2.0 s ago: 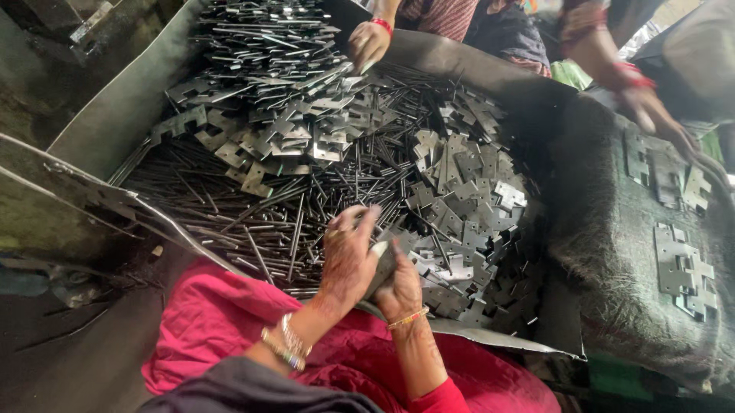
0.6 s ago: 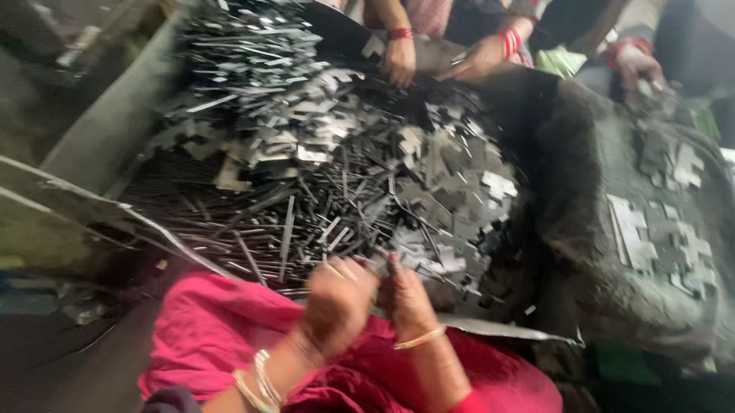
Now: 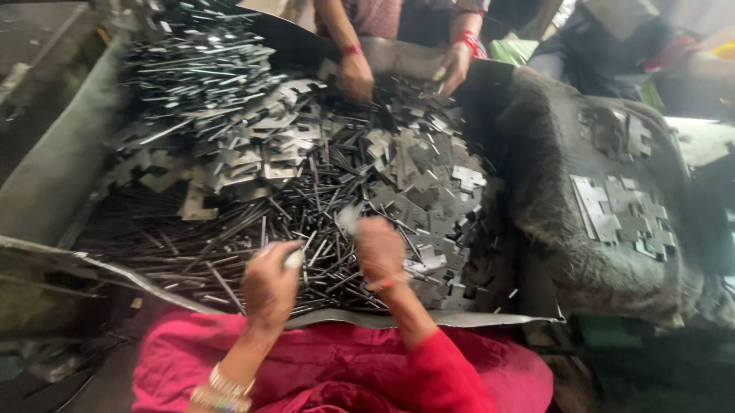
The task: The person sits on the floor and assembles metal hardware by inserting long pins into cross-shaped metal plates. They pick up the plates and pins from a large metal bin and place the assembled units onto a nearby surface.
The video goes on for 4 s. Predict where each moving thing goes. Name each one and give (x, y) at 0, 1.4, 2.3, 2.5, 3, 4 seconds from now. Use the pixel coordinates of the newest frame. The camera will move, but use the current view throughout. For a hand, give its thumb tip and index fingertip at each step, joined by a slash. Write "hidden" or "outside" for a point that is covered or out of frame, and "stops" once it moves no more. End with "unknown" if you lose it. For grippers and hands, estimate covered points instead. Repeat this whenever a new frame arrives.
notched metal hinge plate: (350, 220) (444, 299) (396, 297) (396, 297) (426, 304) (374, 305)
notched metal hinge plate: hidden hidden (326, 258) (344, 264) (344, 244) (390, 270)
long metal pin: hidden (441, 298) (392, 293) (391, 295) (422, 301) hidden
left hand: (298, 257)/(302, 244) (376, 214)/(378, 204) (306, 235)/(308, 225) (326, 251)/(331, 243) (321, 251)/(328, 242) (375, 266)/(369, 250)
right hand: (368, 237)/(366, 235) (449, 282)/(431, 268) (398, 284)/(389, 266) (396, 281)/(388, 262) (427, 289)/(417, 271) (391, 272)/(378, 262)

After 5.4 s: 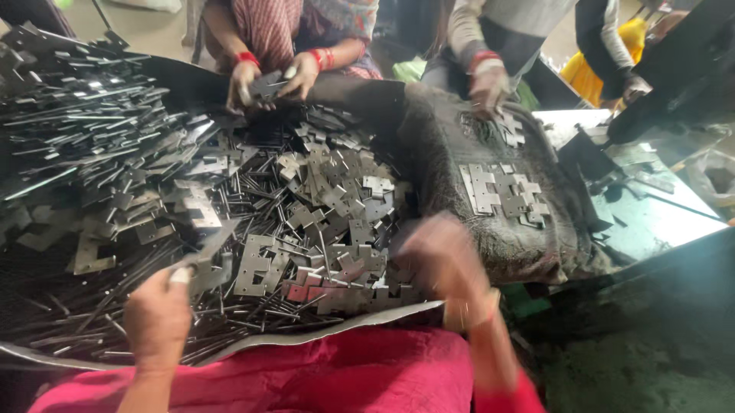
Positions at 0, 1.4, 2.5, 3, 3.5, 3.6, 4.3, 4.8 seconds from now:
notched metal hinge plate: (416, 247) outside (397, 372) (304, 249) (324, 238) (329, 236) (369, 309) (316, 324)
notched metal hinge plate: (211, 255) (183, 361) hidden hidden hidden hidden hidden hidden
long metal pin: hidden hidden hidden hidden hidden hidden (381, 315) (333, 319)
left hand: (184, 274)/(183, 266) (187, 338)/(206, 326) outside/(189, 381) outside/(146, 410) (266, 291)/(266, 287) (292, 271)/(290, 267) (355, 284)/(347, 259) (306, 254)/(309, 242)
right hand: (459, 250)/(423, 241) (241, 362)/(209, 308) (342, 374)/(330, 357) (321, 251)/(324, 249) (332, 251)/(332, 250) (341, 242)/(341, 242) (391, 297)/(382, 290) (361, 291)/(341, 284)

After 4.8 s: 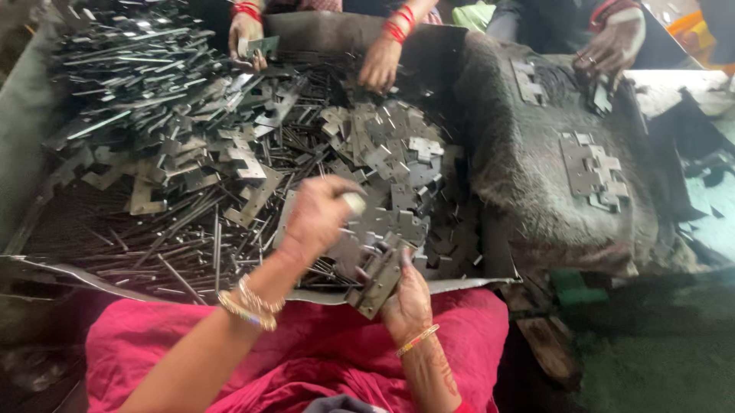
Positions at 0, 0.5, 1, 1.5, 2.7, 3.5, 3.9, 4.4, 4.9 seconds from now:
notched metal hinge plate: (380, 279) (329, 294) (500, 151) (499, 167) (499, 167) (499, 167) hidden hidden hidden
notched metal hinge plate: (287, 218) (287, 218) (296, 209) (278, 203) hidden hidden hidden hidden hidden
notched metal hinge plate: hidden hidden hidden (328, 233) (399, 211) (337, 255) (334, 242) (540, 173) (533, 167)
long metal pin: (376, 275) (356, 261) hidden hidden hidden hidden hidden hidden hidden
left hand: (355, 207)/(359, 196) (344, 286)/(348, 279) (300, 224)/(278, 206) (296, 223)/(295, 219) (314, 225)/(308, 220) (321, 264)/(312, 245) (286, 236)/(277, 228) (271, 220)/(273, 209) (203, 217)/(200, 199)
right hand: (406, 251)/(386, 242) (371, 258)/(374, 237) (509, 180)/(512, 187) (357, 252)/(347, 253) (400, 180)/(393, 174) (337, 240)/(339, 229) (348, 246)/(348, 233) (480, 179)/(498, 164) (294, 211)/(296, 209)

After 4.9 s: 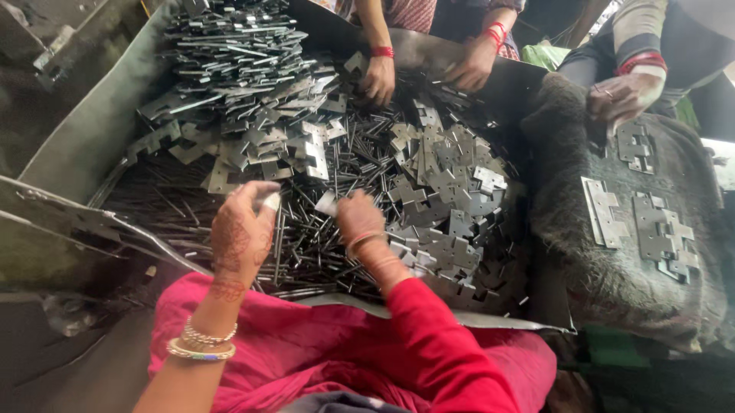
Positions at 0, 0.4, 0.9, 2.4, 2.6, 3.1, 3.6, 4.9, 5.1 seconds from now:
notched metal hinge plate: (330, 205) (440, 215) (442, 285) hidden hidden hidden hidden hidden hidden
shiny notched hinge plate: (314, 150) (314, 150) (314, 150) (246, 219) (268, 226) (288, 224) (372, 279) (620, 234) (620, 234)
notched metal hinge plate: hidden hidden hidden (349, 227) (333, 220) (352, 207) (383, 270) (624, 237) (624, 237)
notched metal hinge plate: hidden hidden hidden hidden hidden hidden hidden (335, 220) (295, 204)
left hand: (277, 202)/(276, 185) (360, 208)/(360, 203) (339, 207)/(335, 200) (238, 219)/(236, 213) (255, 227)/(252, 218) (276, 225)/(274, 213) (365, 269)/(357, 255) (326, 216)/(329, 199) (312, 225)/(309, 217)
right hand: (348, 210)/(350, 209) (442, 216)/(433, 207) (447, 262)/(438, 257) (363, 227)/(369, 230) (351, 226)/(354, 227) (353, 218)/(354, 222) (396, 235)/(374, 226) (393, 240)/(402, 220) (353, 261)/(370, 221)

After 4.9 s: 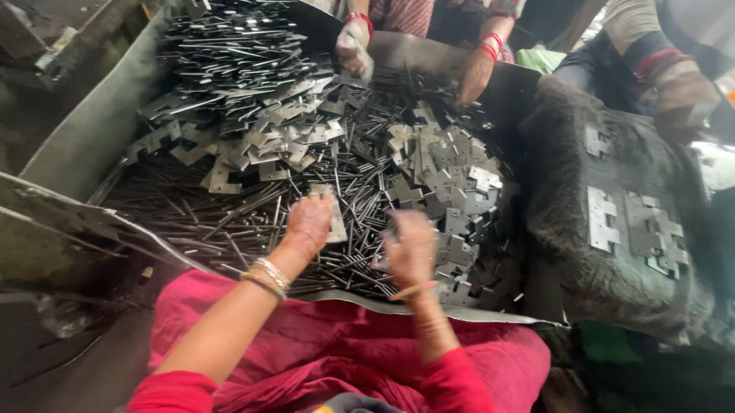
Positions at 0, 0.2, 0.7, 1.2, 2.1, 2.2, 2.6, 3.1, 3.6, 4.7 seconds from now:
notched metal hinge plate: (331, 215) (293, 196) (402, 211) (335, 254) (380, 277) (372, 281) (380, 267) (586, 207) (590, 228) hidden
notched metal hinge plate: hidden hidden hidden hidden hidden hidden hidden hidden (369, 216) (483, 264)
left hand: (321, 212)/(324, 196) (308, 219)/(305, 212) (313, 208)/(323, 208) (307, 198)/(316, 203) (363, 276)/(357, 255) (363, 277)/(357, 259) (340, 214)/(340, 214) (308, 194)/(299, 190) (302, 215)/(309, 224) (434, 200)/(424, 189)
right hand: (387, 234)/(396, 215) (347, 255)/(365, 215) (391, 221)/(382, 212) (353, 248)/(354, 245) (394, 250)/(374, 240) (391, 251)/(378, 239) (392, 274)/(394, 263) (568, 215)/(591, 216) (372, 231)/(371, 228) (473, 247)/(466, 242)

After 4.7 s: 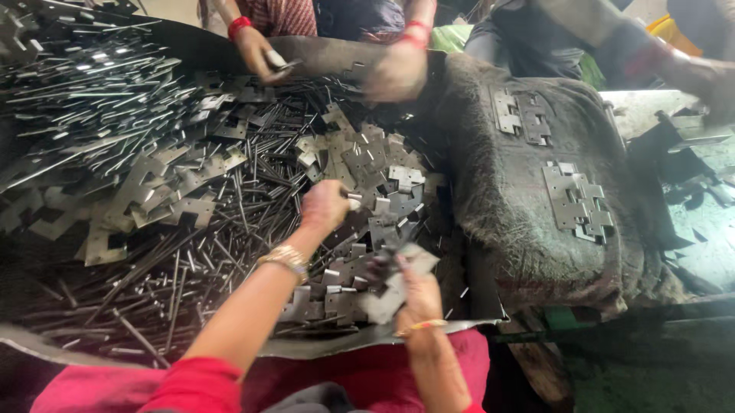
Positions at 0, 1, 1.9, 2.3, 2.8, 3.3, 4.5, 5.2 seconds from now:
notched metal hinge plate: (400, 283) (259, 237) (259, 237) (259, 237) (259, 237) (259, 237) hidden hidden
notched metal hinge plate: hidden (188, 279) (301, 300) (271, 314) (426, 202) (509, 207) (509, 207) hidden
notched metal hinge plate: hidden (229, 315) (310, 303) (277, 318) (430, 206) (512, 209) (512, 209) hidden
notched metal hinge plate: hidden hidden hidden hidden (170, 208) (278, 288) (275, 247) (301, 288)
left hand: (359, 207)/(347, 197) (177, 276)/(171, 267) (299, 304)/(279, 284) (269, 308)/(274, 295) (187, 212)/(181, 213) (256, 281)/(265, 270) (181, 278)/(185, 271) (187, 252)/(194, 235)
right hand: (399, 256)/(393, 251) (272, 311)/(277, 303) (360, 262)/(316, 250) (316, 253)/(324, 244) (441, 216)/(447, 216) (281, 294)/(278, 284) (291, 257)/(286, 252) (291, 263)/(288, 260)

